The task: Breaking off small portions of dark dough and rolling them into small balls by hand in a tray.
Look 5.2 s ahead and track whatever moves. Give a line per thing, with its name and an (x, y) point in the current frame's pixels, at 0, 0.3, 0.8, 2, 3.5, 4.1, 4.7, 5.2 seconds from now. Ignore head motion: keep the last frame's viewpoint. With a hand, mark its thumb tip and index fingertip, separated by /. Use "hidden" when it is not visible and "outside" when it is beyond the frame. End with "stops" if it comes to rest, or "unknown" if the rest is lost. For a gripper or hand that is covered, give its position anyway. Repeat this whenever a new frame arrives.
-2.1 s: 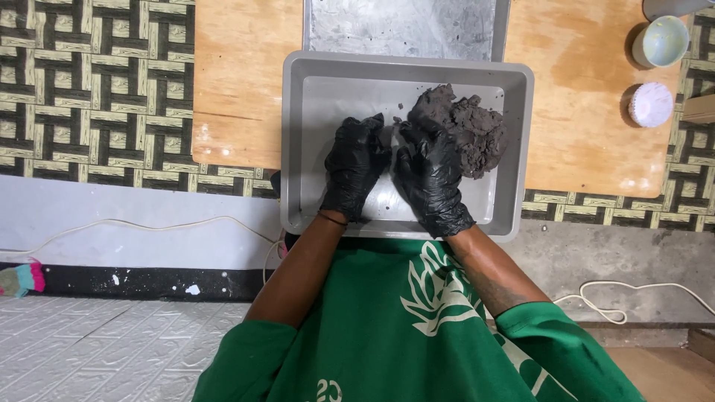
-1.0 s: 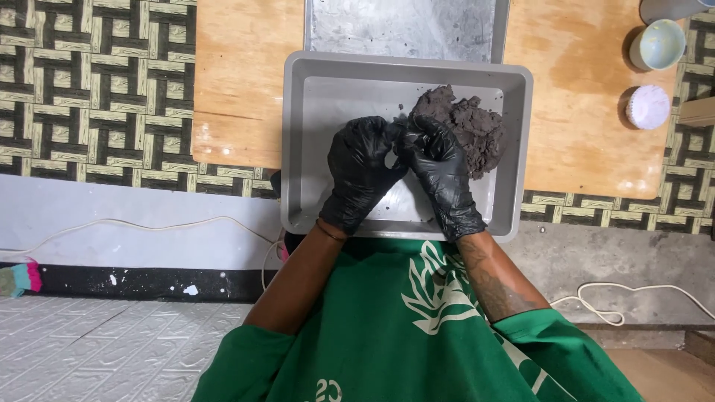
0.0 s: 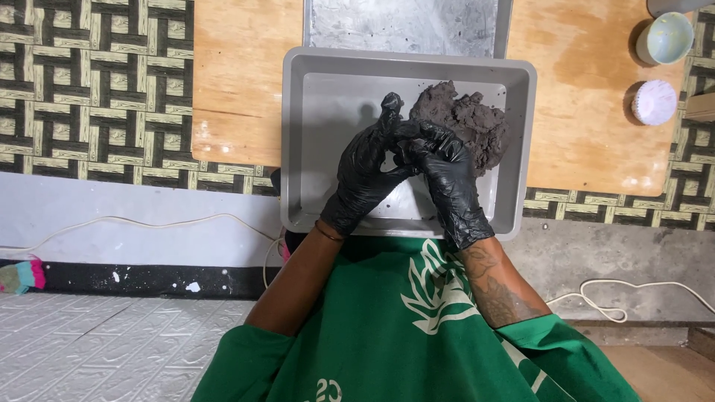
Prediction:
left hand: (422, 162)/(399, 117) (421, 164)/(407, 123) (421, 163)/(404, 118) (422, 163)/(411, 126) (424, 162)/(413, 124) (426, 160)/(414, 122) (428, 162)/(399, 131) (422, 156)/(398, 116)
right hand: (411, 151)/(412, 132) (409, 143)/(409, 128) (394, 143)/(398, 132) (400, 146)/(409, 129) (401, 145)/(408, 131) (410, 142)/(413, 131) (411, 147)/(415, 135) (426, 136)/(426, 122)

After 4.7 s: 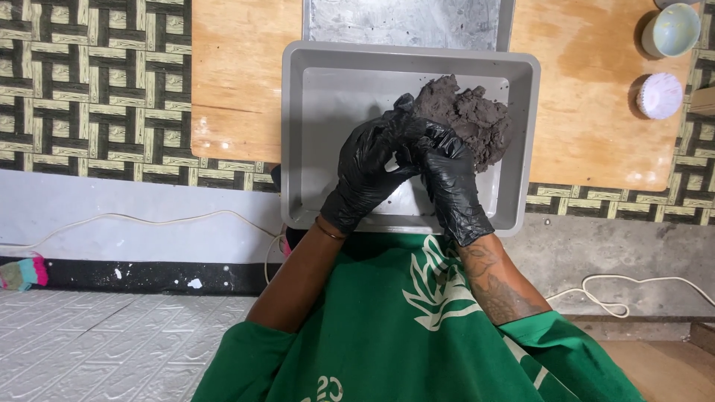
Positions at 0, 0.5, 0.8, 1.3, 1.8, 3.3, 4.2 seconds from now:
bell-shaped metal cutter: (406, 147) (406, 149) (391, 144) hidden hidden (371, 116) (371, 116)
bell-shaped dark dough piece: (409, 147) (411, 149) (420, 143) (435, 105) hidden hidden outside
left hand: (430, 158)/(400, 127) (424, 152)/(400, 111) (414, 130)/(388, 98) (383, 147)/(366, 103) (395, 142)/(370, 81) (391, 145)/(370, 79) (392, 145)/(367, 75)
right hand: (412, 143)/(416, 131) (428, 132)/(428, 118) (442, 134)/(440, 120) (425, 95)/(437, 76) outside outside outside

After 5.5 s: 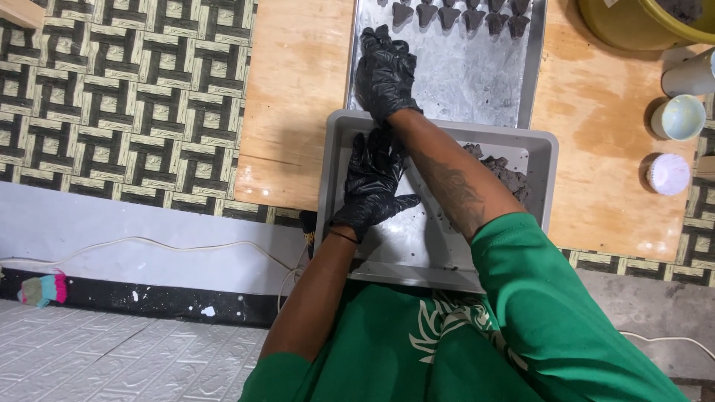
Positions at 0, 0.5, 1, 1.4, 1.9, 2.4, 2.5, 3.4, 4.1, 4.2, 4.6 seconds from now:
small dark dough portion: hidden hidden hidden hidden hidden hidden hidden (471, 161) (479, 174) (488, 178) (457, 182)
left hand: (420, 198)/(402, 136) (419, 199)/(402, 138) (419, 200)/(402, 139) (418, 198)/(404, 140) (419, 198)/(401, 139) (420, 196)/(402, 138) (422, 197)/(402, 138) (403, 194)/(400, 136) (405, 189)/(403, 143) (405, 188)/(405, 147) (402, 202)/(410, 173)
right hand: (362, 59)/(367, 28) (369, 53)/(374, 22) (366, 55)/(370, 18) (367, 56)/(374, 15) (366, 61)/(372, 22) (368, 63)/(382, 20) (372, 69)/(384, 39) (437, 179)/(441, 173) (471, 154)/(472, 149) (496, 153)/(491, 159) (457, 182)/(459, 167)

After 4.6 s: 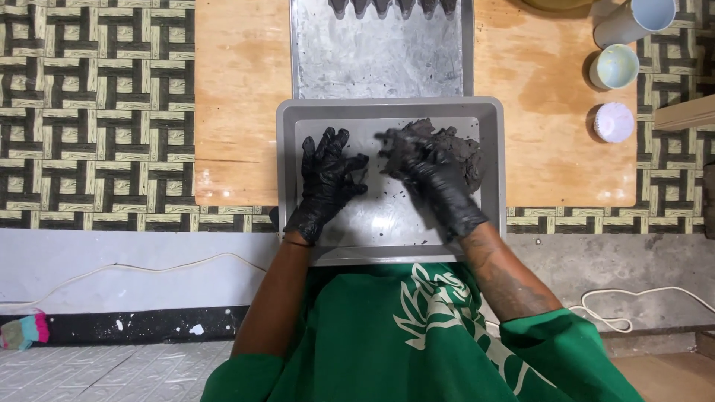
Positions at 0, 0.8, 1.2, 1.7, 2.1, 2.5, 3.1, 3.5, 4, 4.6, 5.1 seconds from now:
bell-shaped metal cutter: (357, 168) (352, 175) (355, 175) (359, 175) (356, 176) (358, 178) (356, 178) (361, 182) (361, 175) (356, 171) (357, 170)
small dark dough portion: (393, 151) (357, 173) (357, 175) (360, 175) (358, 177) (360, 178) (358, 178) (361, 183) (361, 175) (357, 171) (358, 170)
left hand: (361, 187)/(364, 157) (350, 160)/(347, 139) (317, 144)/(344, 138) (371, 173)/(359, 159) (369, 194)/(354, 150) (364, 185)/(357, 154) (365, 184)/(355, 157) (371, 202)/(361, 153) (365, 193)/(365, 171) (359, 176)/(356, 156) (361, 178)/(360, 157)
right hand: (391, 149)/(394, 136) (358, 178)/(357, 158) (377, 172)/(372, 161) (382, 177)/(386, 177) (377, 205)/(383, 183) (379, 208)/(384, 177) (380, 194)/(376, 181) (390, 168)/(383, 148) (363, 165)/(364, 150) (369, 167)/(371, 152) (364, 169)/(362, 157)

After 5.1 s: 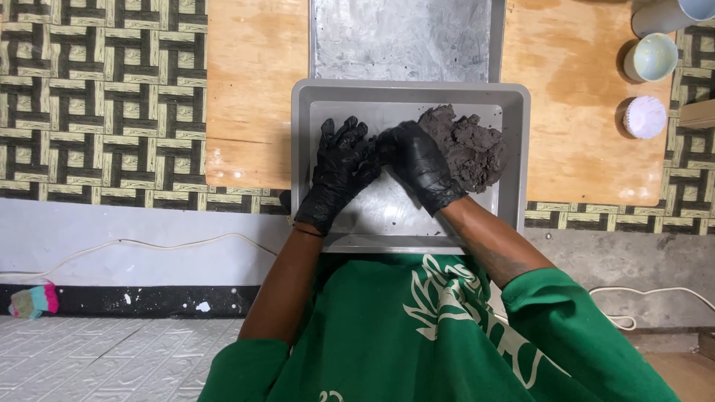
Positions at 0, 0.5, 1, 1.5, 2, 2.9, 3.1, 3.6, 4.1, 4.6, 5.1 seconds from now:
bell-shaped metal cutter: (373, 155) (375, 158) (374, 159) (375, 159) (375, 162) (377, 166) (382, 168) stops
small dark dough portion: (374, 155) (376, 158) (375, 159) (376, 159) (376, 162) (380, 167) (385, 169) stops
left hand: (376, 164)/(377, 142) (379, 162)/(377, 141) (378, 164)/(378, 140) (379, 167)/(381, 139) (378, 172)/(382, 143) (383, 183)/(383, 147) (384, 191)/(377, 172) (392, 179)/(390, 144) (393, 176)/(391, 145) (385, 172)/(385, 147) (388, 185)/(381, 146)
right hand: (381, 155)/(379, 143) (392, 174)/(391, 161) (395, 173)/(394, 158) (384, 185)/(390, 169) (385, 180)/(387, 164) (408, 155)/(406, 137) (404, 164)/(406, 144) (387, 163)/(387, 152) (406, 186)/(406, 168) (401, 198)/(406, 162) (387, 185)/(385, 161)

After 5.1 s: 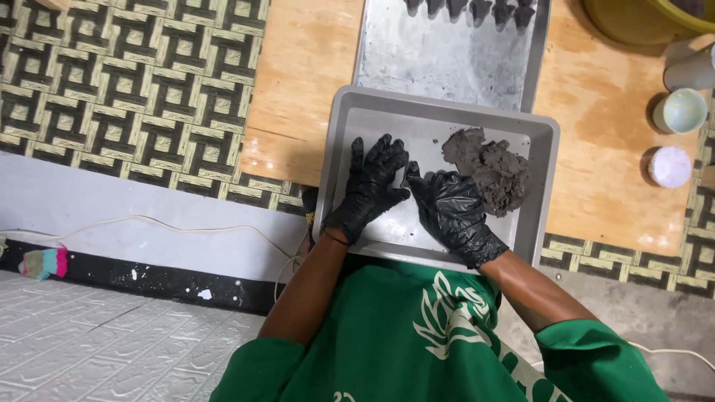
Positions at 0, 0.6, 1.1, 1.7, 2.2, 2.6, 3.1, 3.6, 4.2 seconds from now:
right hand: (410, 191)/(411, 168) (476, 148)/(473, 143) (451, 158)/(466, 131) (465, 159)/(466, 152) (486, 150)/(477, 154) (494, 135)/(488, 136) (521, 133)/(505, 128) (531, 134)/(510, 165) (430, 160)/(430, 141)

